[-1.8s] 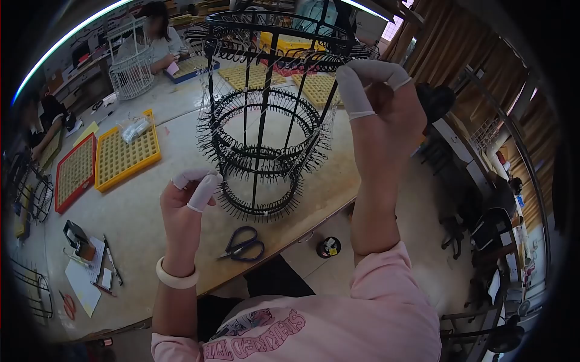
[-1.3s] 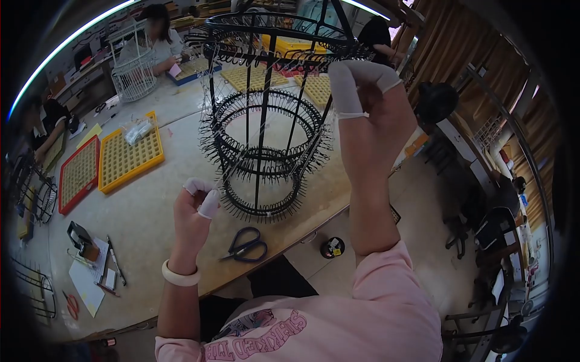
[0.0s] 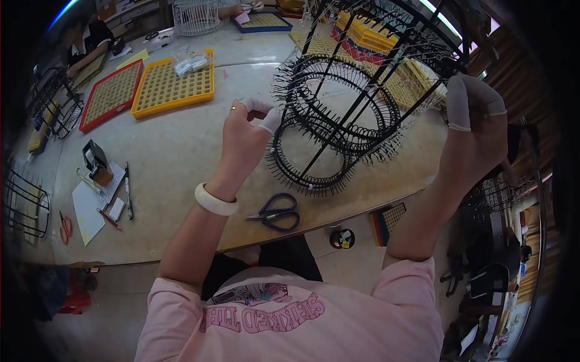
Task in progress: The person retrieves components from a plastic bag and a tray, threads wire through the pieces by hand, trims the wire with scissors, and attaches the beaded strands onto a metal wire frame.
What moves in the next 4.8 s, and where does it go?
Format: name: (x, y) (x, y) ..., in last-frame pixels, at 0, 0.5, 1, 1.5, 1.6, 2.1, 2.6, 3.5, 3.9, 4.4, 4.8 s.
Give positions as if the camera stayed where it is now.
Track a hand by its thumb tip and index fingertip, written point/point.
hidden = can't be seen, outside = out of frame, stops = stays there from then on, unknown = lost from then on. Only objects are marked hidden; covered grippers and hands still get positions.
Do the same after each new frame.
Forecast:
black wire rack with hooks: (352, 92) (352, 92) (352, 92) (352, 92) (352, 92) (352, 92) (343, 90) (335, 89) stops
thin metal chain: (355, 72) (366, 69) (371, 69) (375, 70) (376, 72) (344, 70) (349, 74) (362, 72) (366, 70) (365, 73) (326, 90)
left hand: (276, 112)/(269, 112) (272, 109)/(268, 106) (275, 108)/(274, 98) (279, 111)/(278, 105) (280, 111)/(279, 105) (275, 113)/(275, 105) (286, 109)/(288, 100) (308, 100)/(313, 89) (317, 98)/(320, 91) (317, 101)/(317, 92) (271, 126)/(270, 120)
right hand: (456, 79)/(464, 79) (458, 75)/(465, 75) (467, 69)/(474, 67) (465, 72)/(473, 66) (466, 78)/(475, 73) (426, 137)/(437, 132) (323, 202)/(325, 195) (323, 186)/(324, 182) (322, 184)/(324, 181) (324, 183)/(326, 180) (316, 185)/(323, 179)

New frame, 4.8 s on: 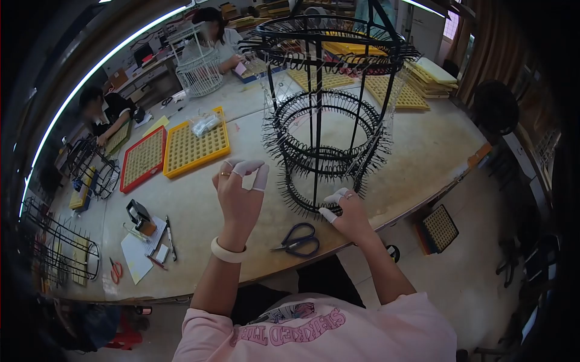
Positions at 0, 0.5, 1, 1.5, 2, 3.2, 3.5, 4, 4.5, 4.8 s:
black wire rack with hooks: (327, 116) (332, 112) (334, 111) (343, 110) (360, 101) (364, 102) stops
clear plastic bag of components: (206, 124) (206, 124) (206, 124) (206, 124) (206, 124) (201, 128) (232, 162) (249, 208) (246, 192) (237, 173)
left hand: (263, 170)/(259, 166) (271, 195)/(268, 192) (282, 189)/(279, 186) (242, 219)/(240, 216) (204, 255)/(201, 252) (202, 263)/(198, 259) (200, 257)/(200, 253) (204, 219)/(205, 210) (201, 209)/(202, 206) (200, 191)/(201, 187)
right hand: (326, 210)/(331, 203) (309, 198)/(317, 194) (309, 197)/(315, 193) (315, 194)/(320, 192) (317, 176)/(323, 173) (216, 129)/(214, 126) (248, 163)/(244, 159) (277, 196)/(273, 193) (274, 176)/(271, 179) (268, 152)/(269, 152)

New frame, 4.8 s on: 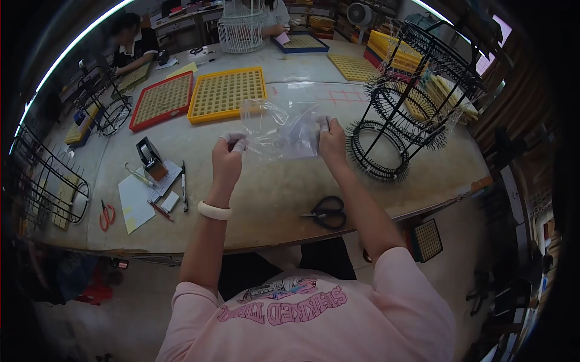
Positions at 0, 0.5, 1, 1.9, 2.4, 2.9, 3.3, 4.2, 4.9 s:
clear plastic bag of components: (283, 132) (257, 115) (224, 96) (252, 79) stops
red compartment tray: (162, 100) (162, 100) (162, 100) (162, 101) (176, 84) (253, 125) (257, 153) stops
yellow compartment tray: (227, 93) (227, 93) (226, 95) (251, 79) stops
thin metal chain: hidden hidden hidden hidden hidden hidden (210, 140) (223, 145) (233, 146)
left hand: (242, 140)/(243, 136) (220, 120)/(220, 113) (202, 124)/(201, 118) (205, 126)/(205, 119) (199, 126)/(198, 121) (171, 114)/(172, 114) (204, 129)/(204, 128) (216, 128)/(216, 131) (224, 125)/(226, 126)
right hand: (321, 120)/(320, 120) (284, 111)/(280, 115) (238, 97)/(243, 92) (183, 112)/(185, 104) (201, 95)/(206, 89) (307, 160)/(311, 152) (311, 185)/(316, 176) (321, 176)/(321, 168) (323, 166)/(323, 161)

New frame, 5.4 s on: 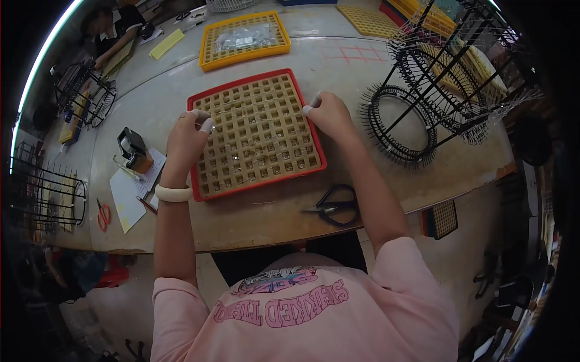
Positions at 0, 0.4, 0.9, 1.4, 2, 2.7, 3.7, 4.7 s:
thin metal chain: (254, 124) (284, 109) (297, 102) (265, 207) (187, 354) outside outside outside
left hand: (209, 121)/(205, 117) (283, 108)/(285, 100) (279, 105)/(281, 102) (248, 216)/(255, 198) outside outside outside outside
right hand: (308, 109)/(317, 109) (300, 94)/(298, 94) (329, 88)/(324, 89) (289, 183)/(278, 176) (210, 306)/(207, 312) (186, 361)/(184, 361) outside outside

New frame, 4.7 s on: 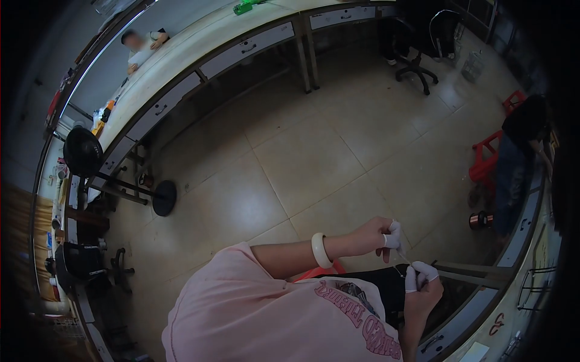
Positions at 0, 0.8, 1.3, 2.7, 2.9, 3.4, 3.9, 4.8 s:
thin metal chain: (402, 259) (406, 343) outside outside outside outside outside outside
left hand: (398, 246)/(392, 246) (413, 324)/(424, 315) outside outside outside outside outside outside
right hand: (411, 270)/(415, 267) (417, 321)/(422, 319) outside outside outside outside outside outside

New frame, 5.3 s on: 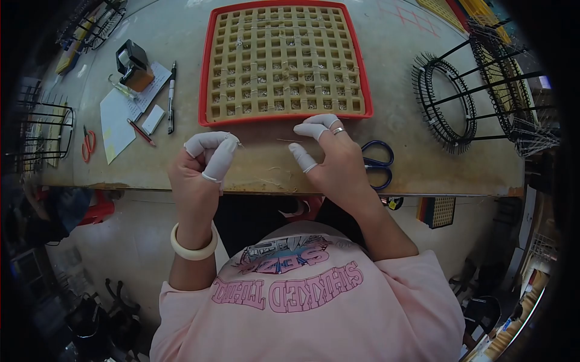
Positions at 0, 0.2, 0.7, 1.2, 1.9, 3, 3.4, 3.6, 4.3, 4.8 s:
thin metal chain: (258, 167) (268, 168) (263, 169) (264, 172) (274, 174) (289, 170) (290, 169) (288, 167) (288, 155) (289, 174)
thin metal pin: (286, 140) (283, 136) (266, 138) (268, 141) (272, 145) hidden hidden hidden hidden hidden
left hand: (229, 144)/(229, 141) (238, 141)/(238, 137) (249, 133)/(246, 126) (252, 142)/(248, 133) (241, 150)/(252, 150) (261, 166)/(280, 154) (262, 165)/(280, 151) (261, 165)/(280, 149) (275, 154)/(289, 144) (292, 183)/(296, 176)
right hand: (303, 144)/(306, 133) (298, 143)/(301, 135) (281, 148)/(290, 136) (280, 154)/(292, 146) (289, 157)/(294, 148) (286, 186)/(305, 170) (286, 184)/(305, 168) (284, 183)/(302, 167) (299, 161)/(300, 148) (306, 171)/(296, 163)

